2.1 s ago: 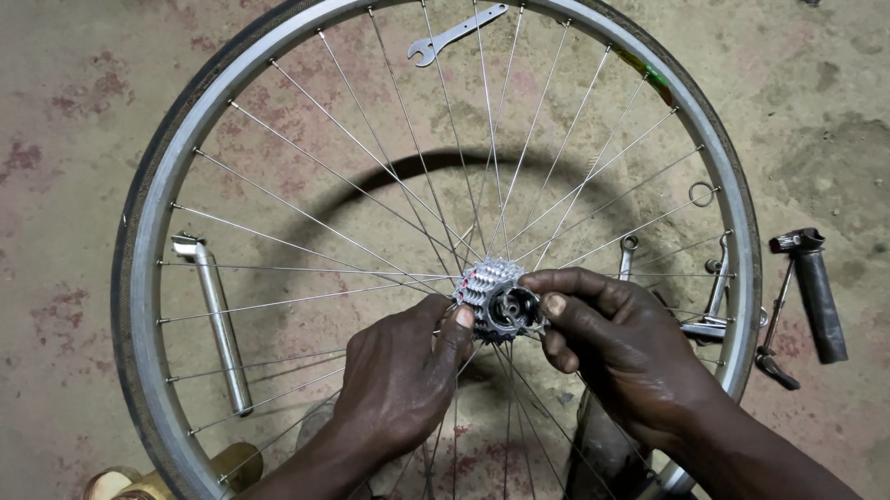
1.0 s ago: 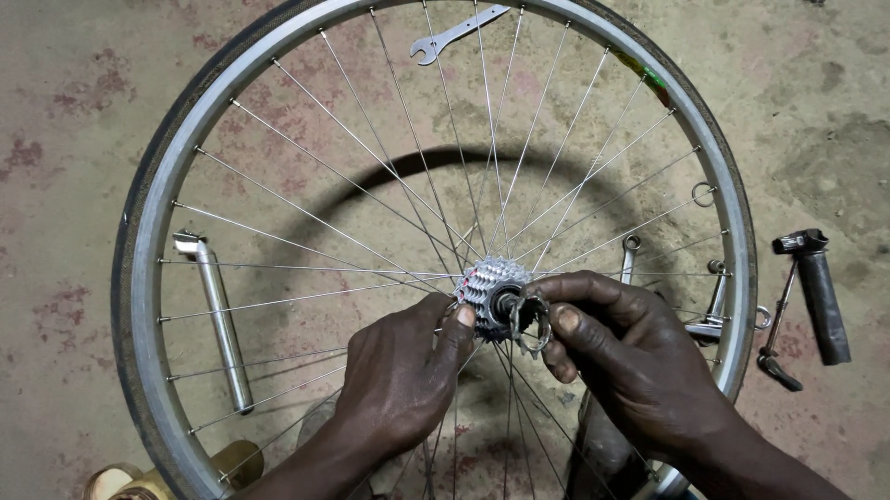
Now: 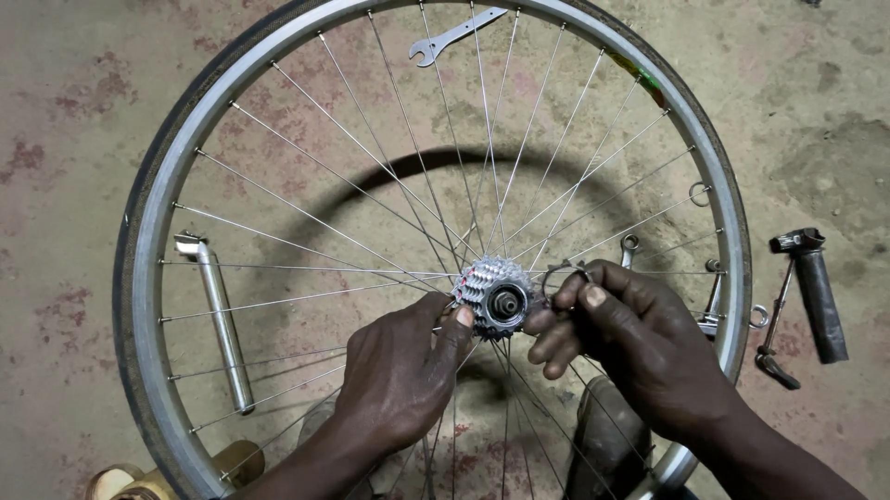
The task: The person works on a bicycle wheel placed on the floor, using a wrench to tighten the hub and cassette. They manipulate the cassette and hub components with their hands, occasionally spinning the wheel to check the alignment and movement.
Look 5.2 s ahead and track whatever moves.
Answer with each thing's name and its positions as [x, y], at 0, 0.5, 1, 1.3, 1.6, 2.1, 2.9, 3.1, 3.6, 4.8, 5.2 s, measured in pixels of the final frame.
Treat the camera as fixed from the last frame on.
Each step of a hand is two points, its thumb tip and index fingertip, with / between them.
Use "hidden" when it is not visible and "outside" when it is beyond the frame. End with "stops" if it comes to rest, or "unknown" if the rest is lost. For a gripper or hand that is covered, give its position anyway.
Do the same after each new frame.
small silver sprocket: [566, 285] [543, 300] [532, 296] [534, 294] [552, 285] [553, 304] [556, 340] stops
left hand: [460, 313]/[457, 334] [462, 306]/[453, 322] [467, 309]/[449, 318] [473, 314]/[448, 314] [470, 316]/[450, 308] [467, 312]/[450, 314] [466, 311]/[454, 327] [465, 308]/[457, 327] [471, 314]/[451, 324] [453, 308]/[457, 334] [453, 306]/[457, 334]
right hand: [589, 293]/[565, 308] [552, 305]/[547, 287] [548, 299]/[545, 303] [552, 297]/[551, 289] [573, 285]/[566, 277] [523, 336]/[546, 280] [510, 337]/[523, 269] [507, 335]/[521, 272] [508, 340]/[522, 267] [510, 338]/[524, 271] [510, 345]/[522, 276]

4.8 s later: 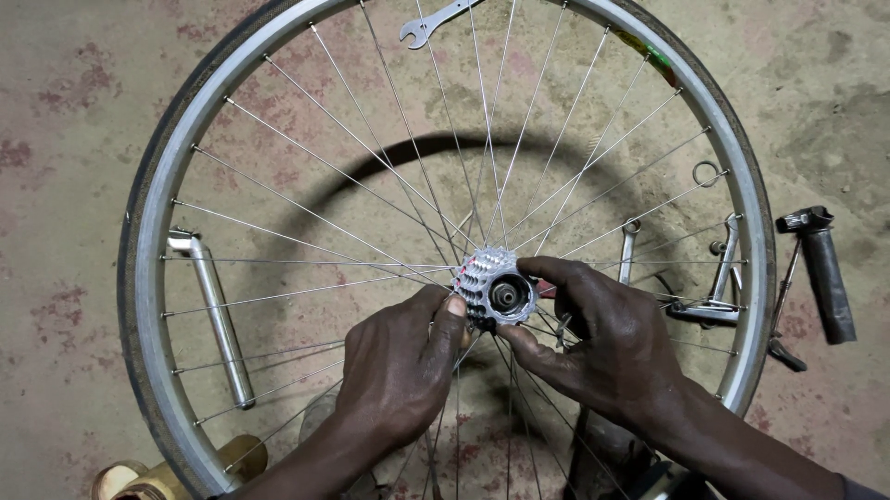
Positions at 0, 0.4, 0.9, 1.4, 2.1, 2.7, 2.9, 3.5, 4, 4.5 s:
small silver sprocket: [563, 329] [563, 330] [558, 327] [556, 326] [570, 317] [555, 286] [542, 293] [533, 297] stops
right hand: [514, 333]/[526, 264] [514, 340]/[524, 269] [510, 333]/[520, 263] [503, 334]/[514, 260] [504, 353]/[523, 257] [563, 286]/[543, 268] [560, 297]/[557, 273] [553, 303]/[551, 280] [548, 301]/[544, 272] [556, 300]/[553, 284]

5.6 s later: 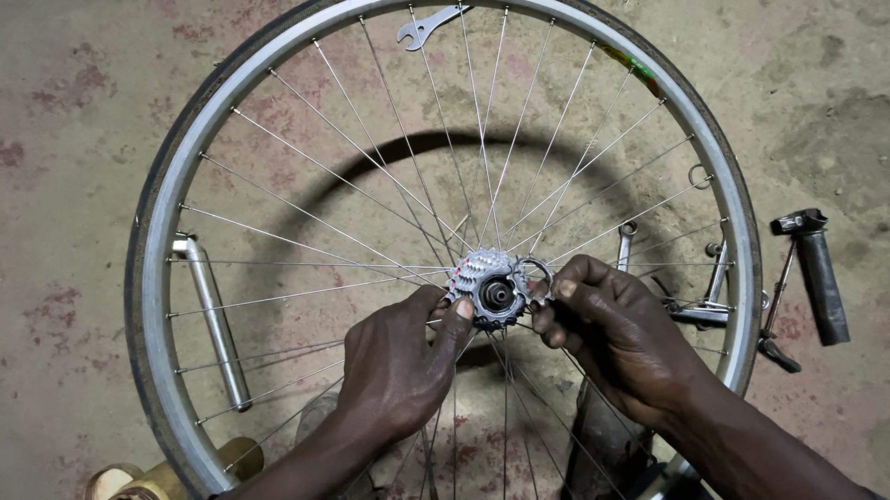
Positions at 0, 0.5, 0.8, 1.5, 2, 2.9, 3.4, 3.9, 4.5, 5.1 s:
small silver sprocket: [531, 281] [506, 298] [510, 309] [524, 314] [519, 302] [517, 311] [532, 293] [510, 293] [502, 291] [498, 292]
right hand: [559, 297]/[565, 298] [544, 323]/[552, 306] [541, 329]/[550, 304] [546, 320]/[543, 295] [552, 311]/[540, 288] [549, 311]/[536, 289] [562, 295]/[541, 273] [535, 292]/[529, 270] [522, 283]/[513, 271] [512, 282]/[504, 274]

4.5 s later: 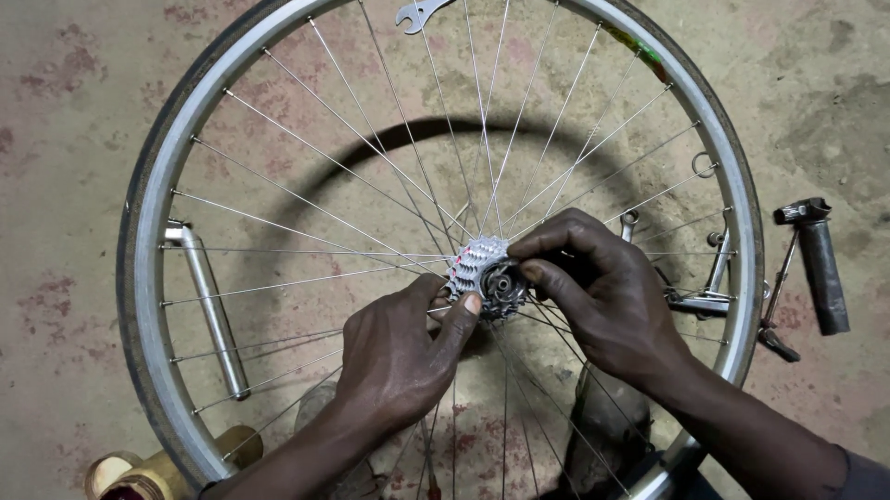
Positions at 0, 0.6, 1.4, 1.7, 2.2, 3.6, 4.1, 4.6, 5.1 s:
bicycle wheel with cassette: [453, 258] [451, 257] [450, 256] [452, 257] [451, 257] [424, 259] [426, 262] [431, 261] [415, 255]
small silver sprocket: [505, 283] [501, 284] [503, 282] [504, 284] [510, 285] [519, 297] [530, 303] [528, 304] [510, 289]
left hand: [472, 299]/[444, 302] [470, 295]/[449, 298] [472, 295]/[447, 299] [471, 294]/[450, 311] [468, 295]/[449, 313] [506, 339]/[445, 288] [513, 351]/[444, 279] [508, 347]/[449, 279] [479, 331]/[439, 281]
right hand: [525, 275]/[516, 263] [515, 274]/[507, 266] [508, 316]/[518, 269] [505, 318]/[517, 270] [514, 316]/[536, 266] [518, 327]/[544, 285] [527, 335]/[555, 288] [524, 334]/[550, 284] [504, 321]/[527, 273]

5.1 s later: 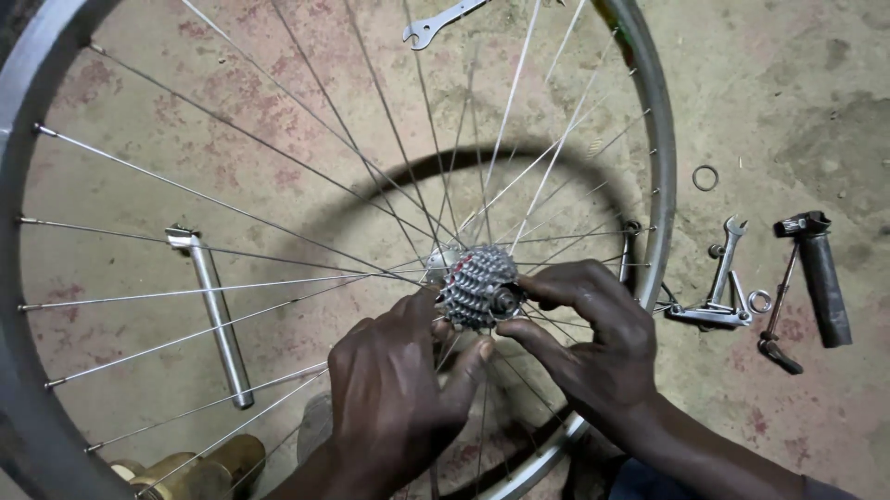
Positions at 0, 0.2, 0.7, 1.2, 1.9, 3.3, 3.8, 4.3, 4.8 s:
bicycle wheel with cassette: [414, 267] [405, 262] [399, 260] [405, 265] [402, 267] [423, 296] [423, 292] [438, 284] [424, 295]
small silver sprocket: [508, 300] [489, 293] [480, 287] [487, 291] [483, 288] [462, 284] [466, 287] [468, 291] [498, 278]
left hand: [477, 342]/[437, 293] [461, 325]/[434, 271] [439, 301]/[426, 301] [442, 313]/[426, 312] [442, 316]/[426, 300] [432, 300]/[423, 314] [426, 301]/[426, 314] [427, 307]/[428, 313] [416, 308]/[418, 313]
right hand: [502, 332]/[524, 285] [488, 321]/[504, 276] [477, 322]/[500, 254] [480, 315]/[480, 253] [477, 314]/[487, 276] [467, 300]/[474, 255] [463, 310]/[466, 263] [467, 324]/[469, 275] [495, 298]/[500, 258]

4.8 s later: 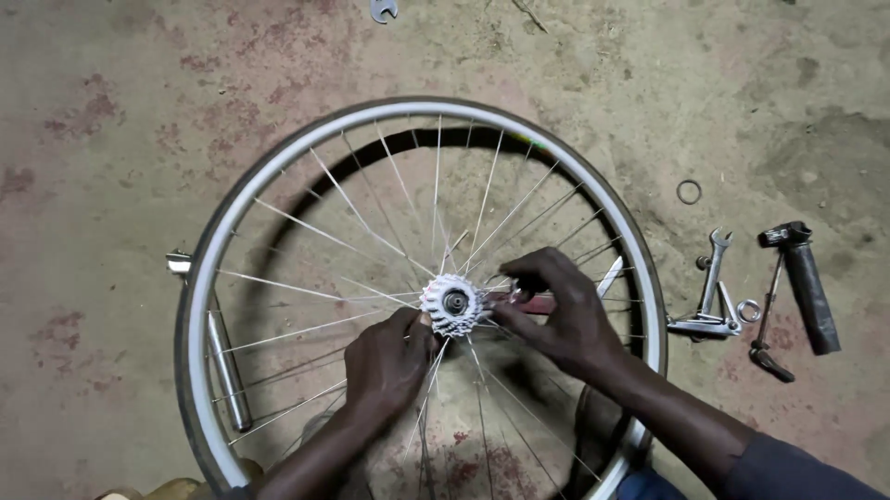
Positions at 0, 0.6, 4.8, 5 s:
bicycle wheel with cassette: [431, 308] [438, 322] [289, 337] [327, 341]
small silver sprocket: [501, 290] [596, 224] [553, 247] [553, 247]
left hand: [423, 321]/[426, 326] [369, 338]/[363, 312] outside [6, 416]/[1, 432]
right hand: [498, 309]/[502, 271] [594, 238]/[601, 207] [449, 287]/[444, 231] [496, 338]/[484, 288]

